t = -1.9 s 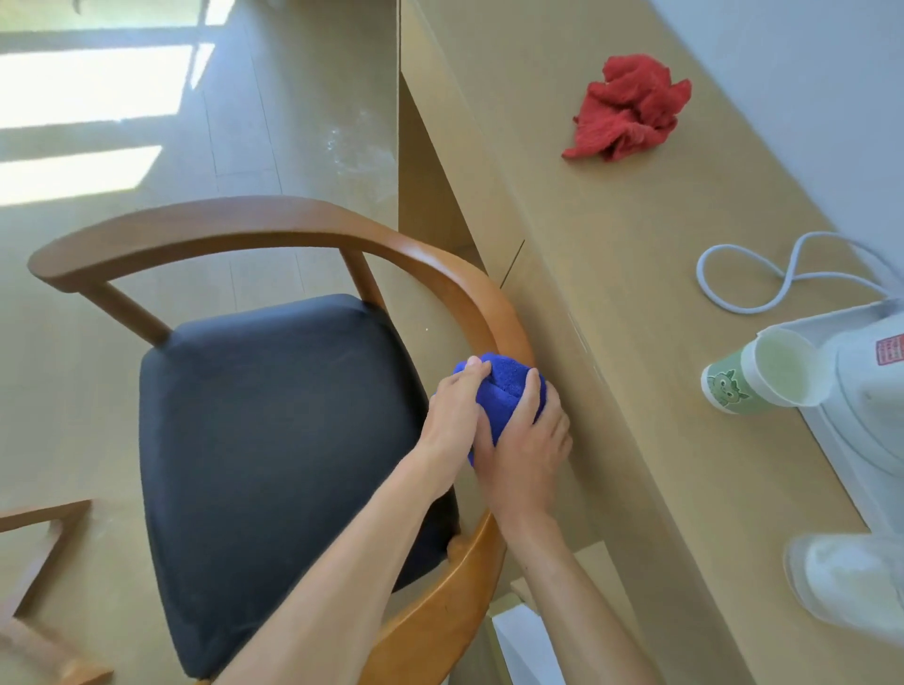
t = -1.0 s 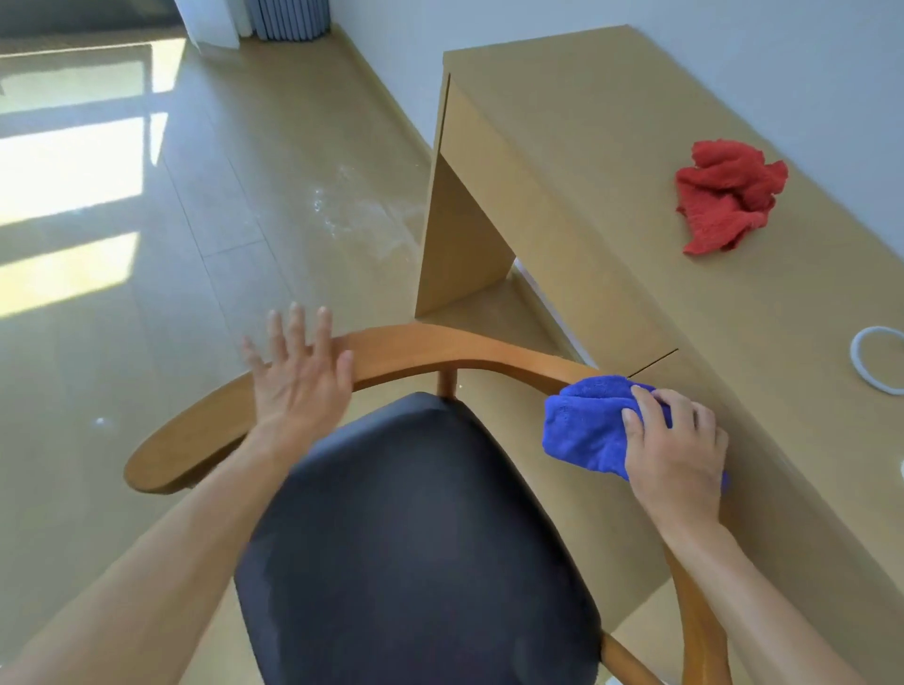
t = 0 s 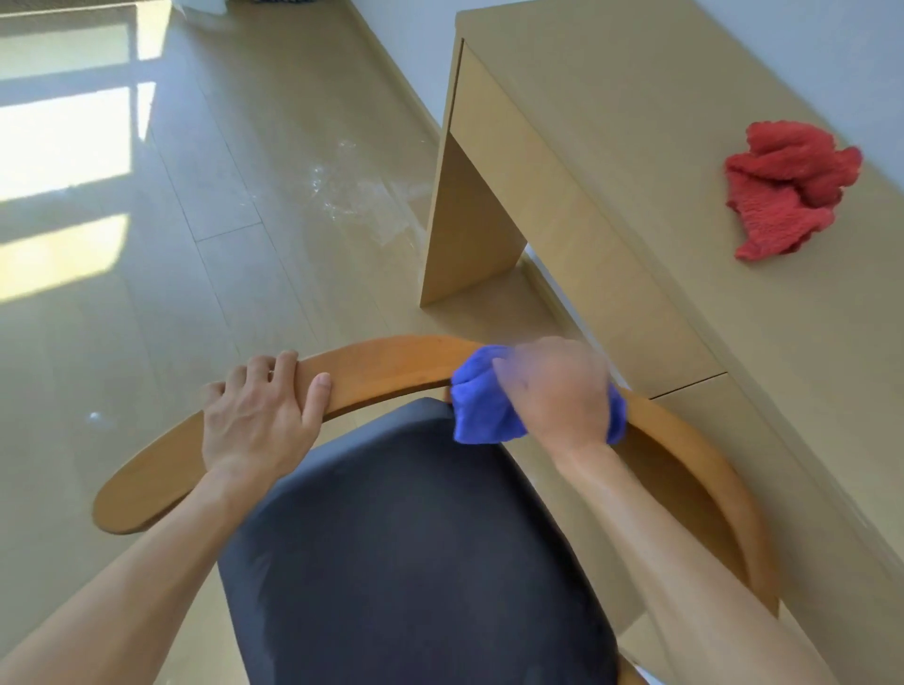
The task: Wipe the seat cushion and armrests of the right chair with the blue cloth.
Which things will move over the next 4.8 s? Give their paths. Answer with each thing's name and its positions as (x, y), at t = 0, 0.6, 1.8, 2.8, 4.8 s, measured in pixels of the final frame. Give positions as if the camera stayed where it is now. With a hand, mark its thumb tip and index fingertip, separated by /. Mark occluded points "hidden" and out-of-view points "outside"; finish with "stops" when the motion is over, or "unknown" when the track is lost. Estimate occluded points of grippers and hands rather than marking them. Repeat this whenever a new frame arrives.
blue cloth: (520, 395) (408, 377) (241, 424) (316, 397) outside
left hand: (320, 374)/(286, 366) (309, 373)/(289, 362) (126, 431)/(151, 420) (175, 417)/(183, 402) (389, 431)/(367, 367)
right hand: (510, 357)/(531, 366) (411, 311)/(427, 331) (224, 423)/(222, 381) (296, 388)/(302, 348) outside

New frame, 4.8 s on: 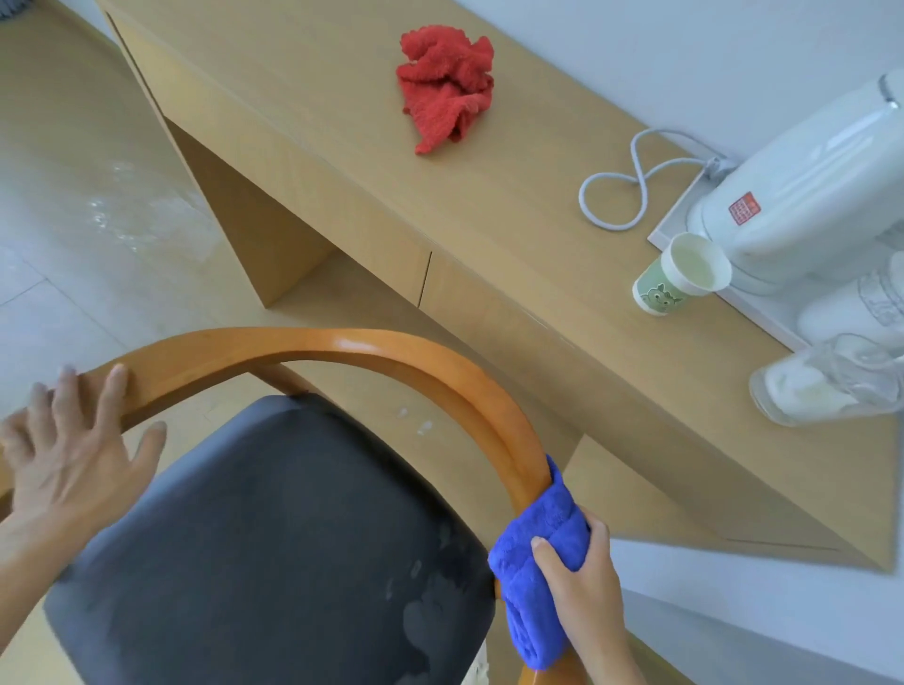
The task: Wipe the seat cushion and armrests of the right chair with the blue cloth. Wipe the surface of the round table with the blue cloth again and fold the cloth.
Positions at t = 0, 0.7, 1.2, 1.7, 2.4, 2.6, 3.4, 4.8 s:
blue cloth: (538, 565) (509, 439) (548, 630) outside outside outside outside outside
left hand: (162, 418)/(119, 368) (495, 391)/(479, 340) (503, 396)/(487, 355) outside/(462, 638) outside outside outside unknown
right hand: (532, 540)/(561, 509) (488, 431)/(524, 381) (542, 604)/(570, 551) outside outside outside outside unknown

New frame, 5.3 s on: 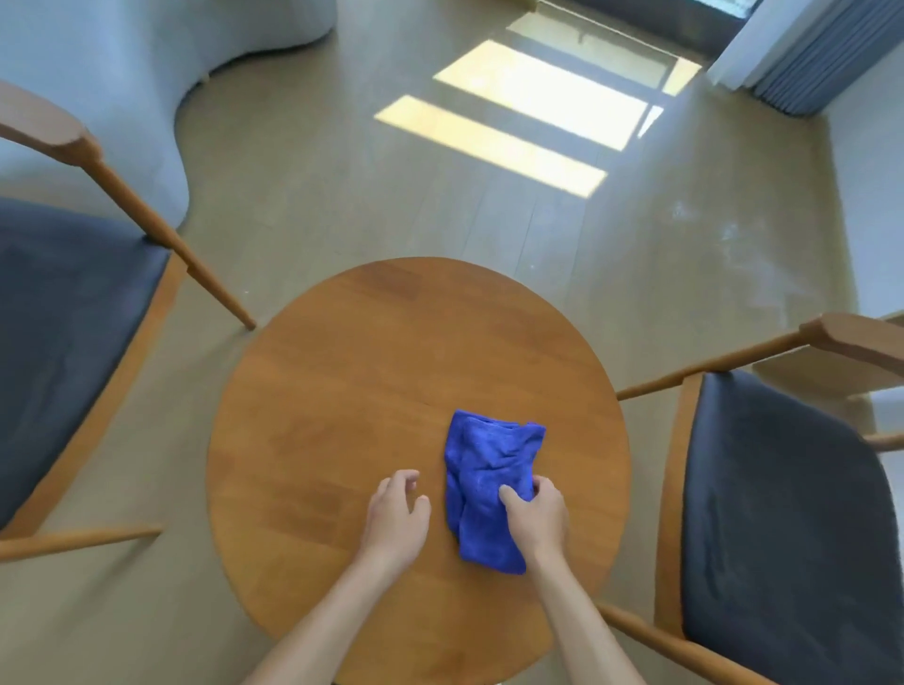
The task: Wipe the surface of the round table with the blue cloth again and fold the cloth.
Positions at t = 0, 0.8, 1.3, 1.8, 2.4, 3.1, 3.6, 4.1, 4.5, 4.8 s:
blue cloth: (490, 484) (452, 453) (422, 465) (418, 448) (395, 329) (494, 308) (395, 324) (391, 354) (584, 446) (513, 441)
left hand: (418, 496)/(417, 471) (396, 435)/(434, 426) (339, 541)/(361, 515) (379, 471)/(386, 451) (299, 426)/(273, 396) (300, 428)/(275, 400) (293, 428)/(271, 397) (287, 437)/(270, 403) stops
right hand: (504, 487)/(519, 480) (511, 462)/(503, 442) (471, 530)/(465, 515) (408, 501)/(399, 449) (380, 352)/(385, 310) (474, 315)/(479, 283) (360, 324)/(382, 293) (370, 371)/(380, 333) (553, 440)/(589, 417) (480, 427)/(520, 410)

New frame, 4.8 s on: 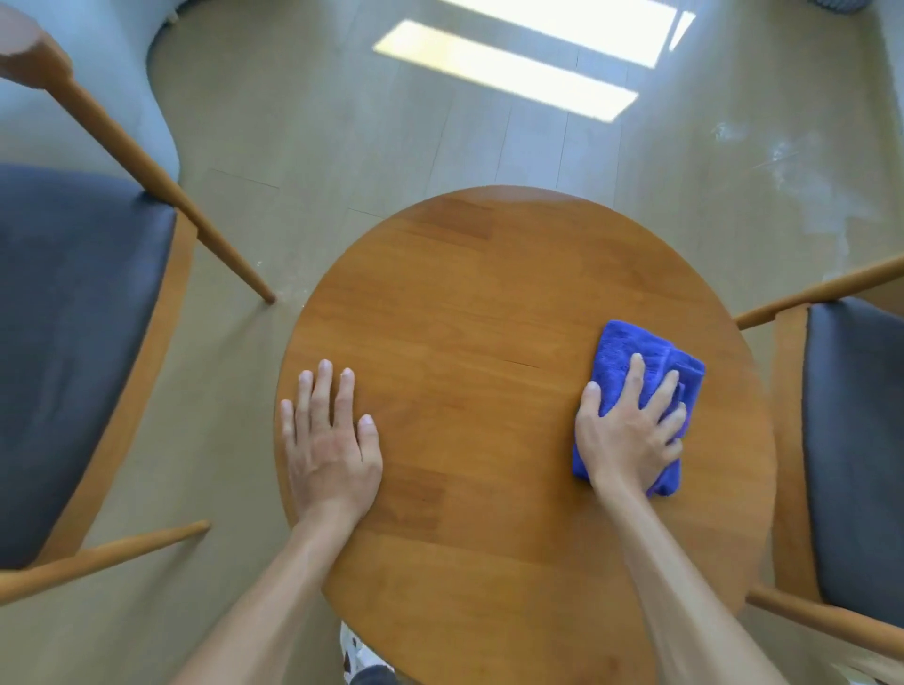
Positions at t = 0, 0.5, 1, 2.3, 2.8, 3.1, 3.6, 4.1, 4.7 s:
blue cloth: (638, 401) (348, 386) (604, 417) (354, 528) (631, 571) (754, 515) (559, 447) (586, 347) (361, 341)
left hand: (362, 415)/(342, 370) (286, 387)/(278, 357) (433, 448)/(416, 395) (324, 431)/(312, 392) (447, 468)/(428, 418) (474, 488)/(448, 430) (471, 491)/(438, 437) (420, 484)/(398, 420) (419, 474)/(390, 456)
right hand: (594, 387)/(641, 362) (308, 433)/(318, 380) (574, 449)/(586, 398) (300, 595)/(309, 518) (601, 604)/(618, 545) (711, 522)/(756, 486) (509, 466)/(545, 418) (546, 355)/(577, 310) (357, 381)/(339, 329)

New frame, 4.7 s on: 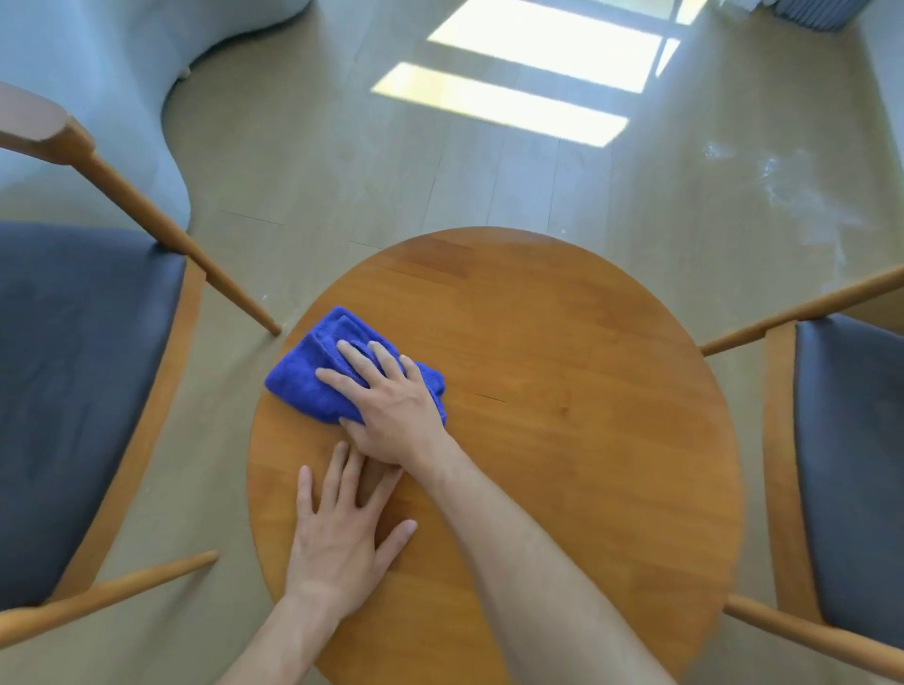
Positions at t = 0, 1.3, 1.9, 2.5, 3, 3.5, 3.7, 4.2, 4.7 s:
blue cloth: (350, 379) (710, 450) (366, 329) (412, 651) (682, 545) (635, 510) (665, 562) hidden hidden
left hand: (406, 505)/(382, 487) (443, 541)/(397, 477) (384, 491)/(368, 491) (383, 486)/(357, 437) (388, 504)/(356, 442) (477, 502)/(442, 451) (576, 471)/(536, 415) unknown
right hand: (347, 417)/(329, 368) (679, 436)/(719, 413) (341, 362)/(341, 309) outside/(377, 679) (667, 579)/(661, 529) (640, 492)/(635, 446) (679, 535)/(645, 462) unknown

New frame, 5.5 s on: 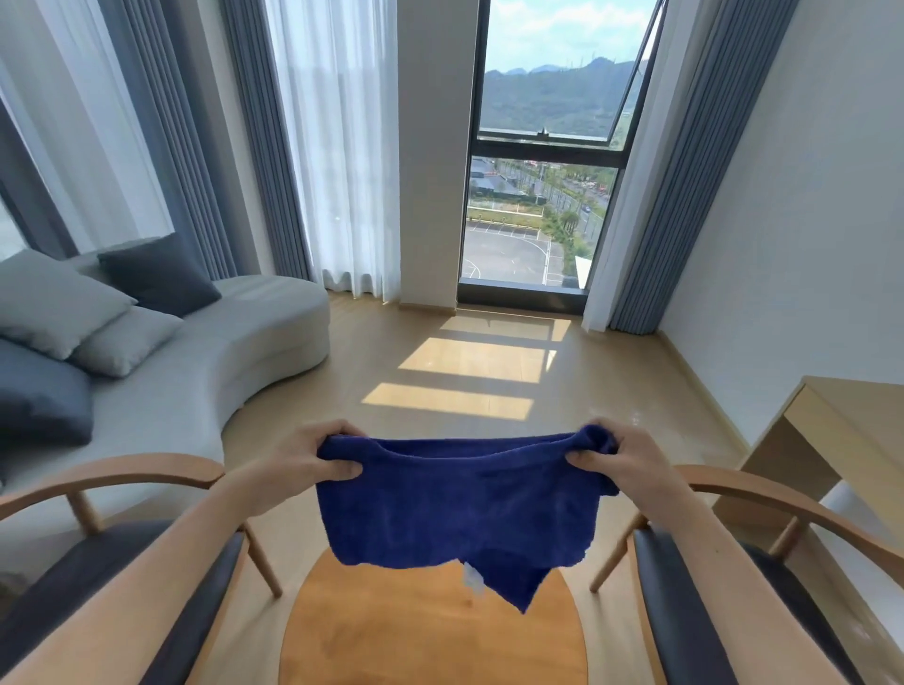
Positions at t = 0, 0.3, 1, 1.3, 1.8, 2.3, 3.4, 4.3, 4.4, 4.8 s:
blue cloth: (463, 506) (459, 490) (454, 464) (443, 510) (419, 488) (463, 500) (459, 491) (480, 517) (488, 510) (503, 520)
left hand: (368, 464)/(376, 447) (356, 448)/(377, 437) (353, 405)/(380, 402) (380, 377)/(406, 388) (446, 381)/(465, 385) (443, 491)/(453, 448) (347, 388)/(350, 400) (432, 431)/(448, 428) (438, 441)/(434, 413) (457, 467)/(464, 408)
right hand: (565, 449)/(567, 446) (562, 461)/(562, 455) (577, 433)/(575, 429) (566, 482)/(558, 480) (433, 438)/(440, 371) (465, 368)/(453, 367) (586, 404)/(582, 413) (506, 434)/(493, 426) (515, 426)/(498, 416) (559, 419)/(534, 413)

